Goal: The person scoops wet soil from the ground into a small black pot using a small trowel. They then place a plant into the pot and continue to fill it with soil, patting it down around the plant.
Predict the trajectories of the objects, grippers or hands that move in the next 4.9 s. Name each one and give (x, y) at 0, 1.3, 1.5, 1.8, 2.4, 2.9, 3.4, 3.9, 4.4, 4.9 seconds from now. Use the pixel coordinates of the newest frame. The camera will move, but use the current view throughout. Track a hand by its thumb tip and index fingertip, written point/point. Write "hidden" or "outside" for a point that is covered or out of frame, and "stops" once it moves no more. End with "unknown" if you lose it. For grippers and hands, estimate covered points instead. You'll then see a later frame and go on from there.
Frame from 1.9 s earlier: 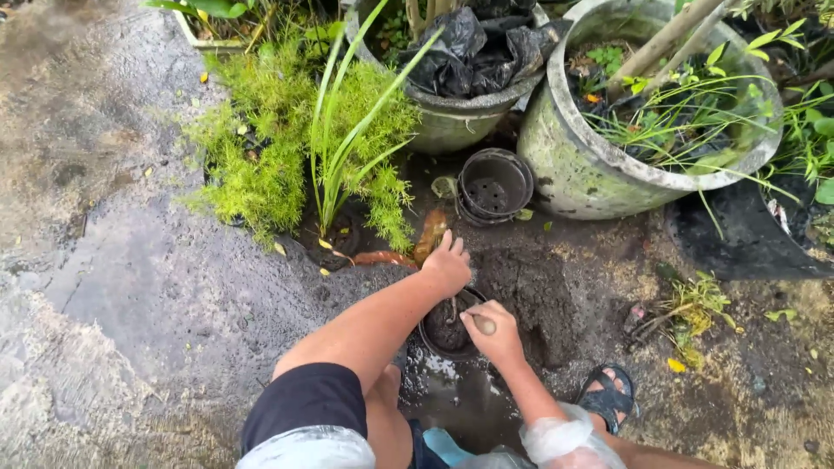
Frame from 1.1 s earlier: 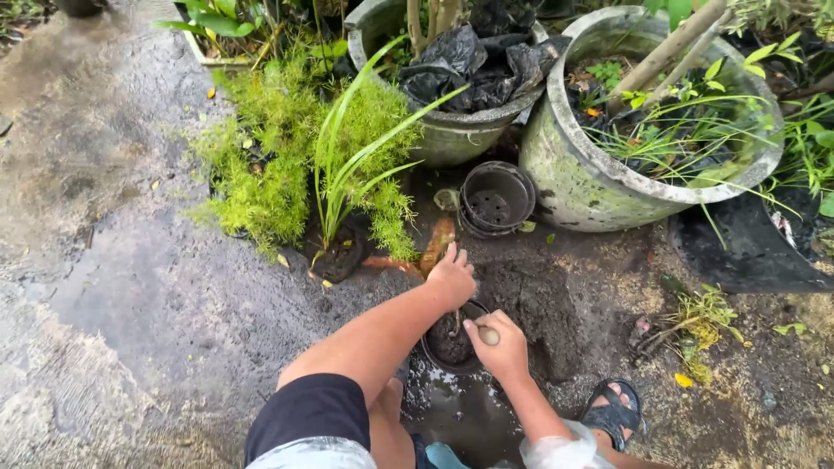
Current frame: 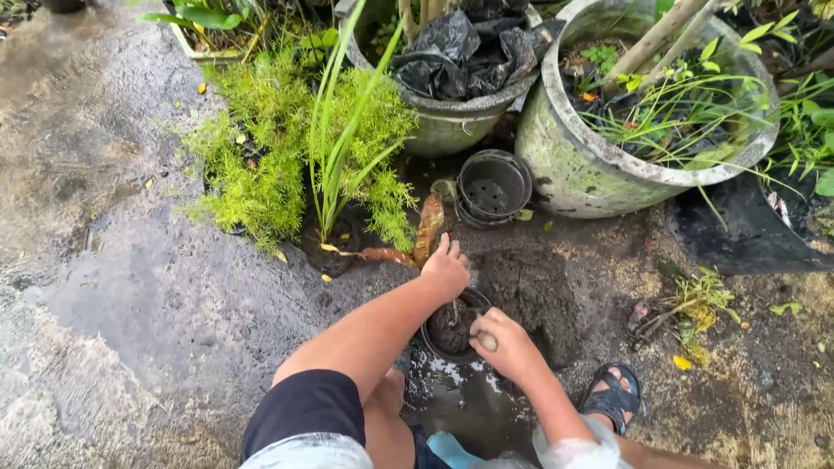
small trowel with wooden handle: (483, 340) (494, 322) (491, 307) (493, 307) (498, 307) (499, 310) (502, 309) (493, 316) (478, 322) (474, 323)
right hand: (474, 341)/(476, 335) (475, 324)/(485, 318) (476, 302)/(489, 301) (479, 302)/(490, 300) (488, 297)/(497, 299) (484, 301)/(498, 302) (489, 299)/(501, 300) (495, 328)/(491, 315) (466, 330)/(469, 315) (465, 327)/(470, 317)

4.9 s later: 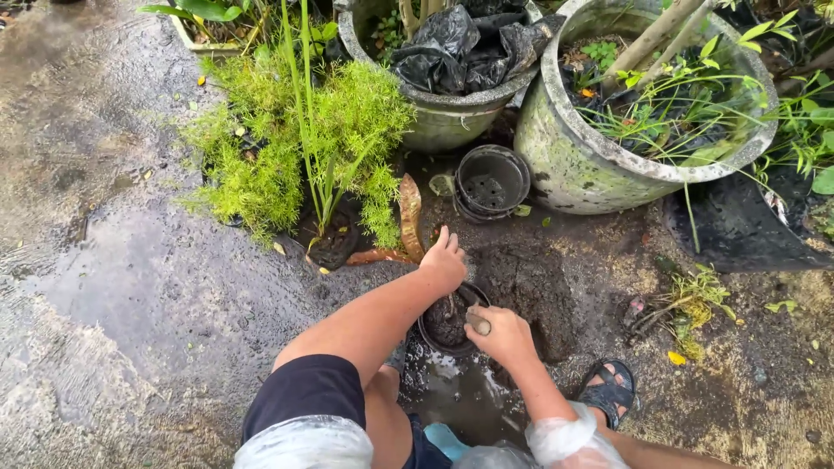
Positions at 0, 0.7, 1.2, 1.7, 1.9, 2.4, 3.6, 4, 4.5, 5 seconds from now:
small trowel with wooden handle: (476, 322) (474, 316) (474, 314) (474, 310) (471, 315) (471, 318) (482, 319) (493, 319) (501, 322) (480, 312)
croton plant with reddish-brown leaves: (413, 248) (408, 251) (410, 246) (410, 246) (410, 245) (411, 244) (413, 245) (392, 234) (387, 249) (402, 251)
left hand: (447, 274)/(454, 269) (445, 274)/(448, 270) (446, 273)/(449, 269) (445, 271)/(450, 266) (441, 271)/(446, 266) (442, 270)/(443, 263) (446, 274)/(447, 266) (445, 239)/(452, 235) (437, 242)/(449, 226) (434, 308)/(408, 291)
right hand: (467, 326)/(472, 316) (467, 318)/(470, 310) (466, 311)/(472, 309) (465, 309)/(474, 306) (461, 316)/(468, 313) (462, 318)/(469, 316) (470, 315)/(487, 322) (495, 308)/(503, 314) (515, 300)/(516, 318) (469, 321)/(478, 312)

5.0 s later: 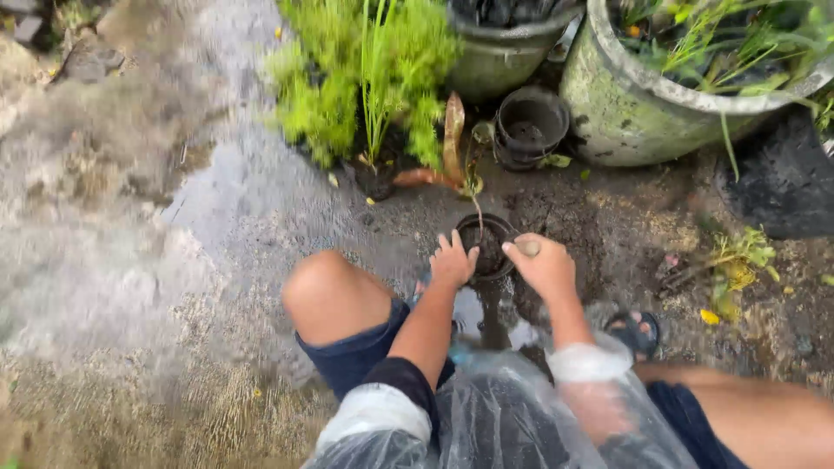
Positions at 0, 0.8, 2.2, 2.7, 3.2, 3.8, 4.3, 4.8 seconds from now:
small trowel with wooden handle: (520, 244) (496, 277) (549, 332) (520, 347) (520, 354) (535, 333) (551, 327) (546, 329)
left hand: (476, 248)/(453, 233) (439, 244)/(434, 249) (557, 258)/(555, 251) (554, 266)/(560, 257) (542, 258)/(550, 250) (539, 255)/(546, 250) (541, 261)/(548, 249) (550, 274)/(559, 264)
right hand: (508, 249)/(518, 246) (483, 281)/(489, 273) (551, 352)/(553, 367) (527, 359)/(530, 377) (529, 367)/(532, 387) (543, 339)/(540, 357) (564, 343)/(569, 349) (557, 337)/(554, 349)

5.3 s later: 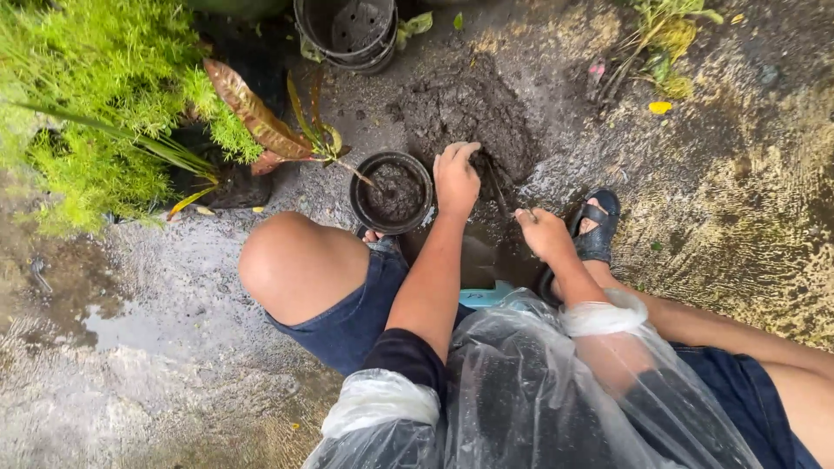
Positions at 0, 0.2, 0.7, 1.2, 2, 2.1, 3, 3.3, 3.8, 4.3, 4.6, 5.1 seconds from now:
small trowel with wooden handle: (506, 206) (507, 207) (534, 225) (521, 202) (447, 201) (437, 208) (406, 220) (410, 222) (412, 215) (409, 210) (404, 210) (391, 216)
croton plant with reddish-brown leaves: (296, 146) (296, 146) (296, 146) (296, 146) (296, 146) (275, 158) (312, 157) (320, 149) stops
left hand: (466, 161)/(478, 145) (471, 160)/(481, 153) (470, 158)/(477, 153) (458, 143)/(462, 137) (370, 135)/(358, 115) (359, 163)/(350, 155) (355, 171)/(358, 182) (356, 172)/(363, 181) (359, 171)/(365, 178) stops
right hand: (521, 213)/(529, 223) (523, 214)/(534, 221) (548, 252)/(551, 248) (534, 230)/(537, 222) (466, 218)/(468, 193) (454, 224)/(459, 198) (421, 224)/(426, 208) (413, 225)/(425, 215) (412, 214)/(424, 207) (411, 209)/(422, 205) (407, 217)/(412, 202) (389, 231)/(391, 210)

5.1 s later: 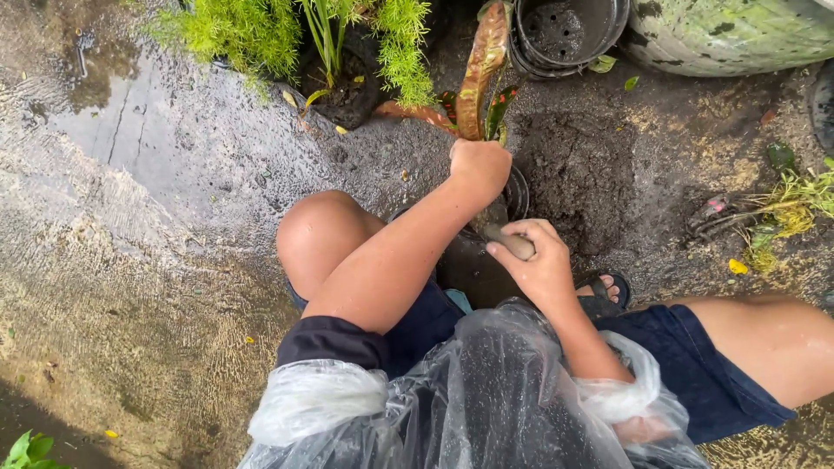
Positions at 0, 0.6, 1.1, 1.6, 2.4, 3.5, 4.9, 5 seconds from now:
small trowel with wooden handle: (502, 236) (496, 250) (486, 250) (480, 258) (492, 255) (506, 257) (524, 234) (523, 240)
right hand: (491, 247)/(504, 230) (483, 257)/(488, 240) (472, 253)/(478, 236) (465, 260)/(474, 242) (476, 266)/(482, 250) (499, 272)/(498, 259) (507, 235)/(523, 231) (510, 239)/(523, 235)

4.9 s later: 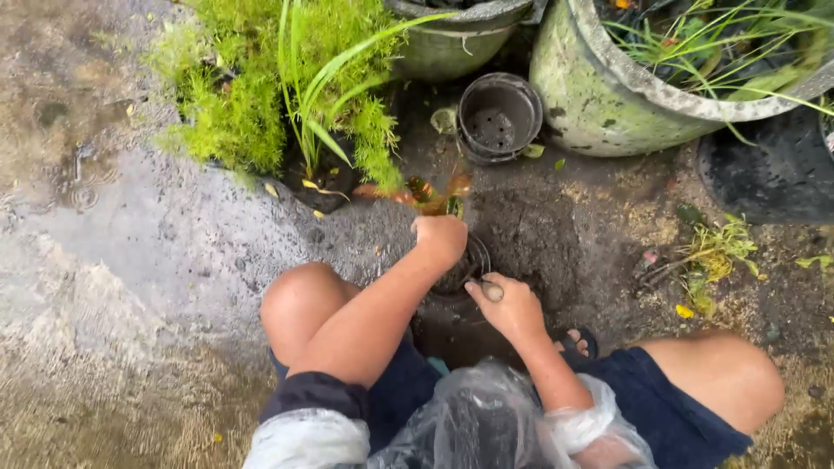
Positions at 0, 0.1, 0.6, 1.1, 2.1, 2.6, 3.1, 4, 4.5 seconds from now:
small trowel with wooden handle: (486, 287) (485, 292) (488, 289) (493, 288) (496, 264) (499, 252) (498, 233) (488, 219) (484, 211)
croton plant with reddish-brown leaves: (435, 203) (434, 205) (435, 204) (439, 206) (441, 204) (440, 201) (441, 199) (455, 198) (453, 200)
left hand: (445, 237)/(444, 239) (447, 237)/(445, 240) (445, 240)/(446, 242) (450, 246)/(450, 247) (451, 243)/(452, 243) (450, 239)/(448, 240) (453, 237)/(449, 240) (463, 239)/(459, 239) (463, 240)/(455, 240)
right hand: (470, 289)/(485, 285) (474, 293)/(485, 288) (478, 288)/(485, 281) (482, 292)/(485, 278) (484, 266)/(495, 259) (485, 259)/(494, 246) (486, 239)/(493, 228) (479, 222)/(481, 211) (469, 217)/(476, 206)

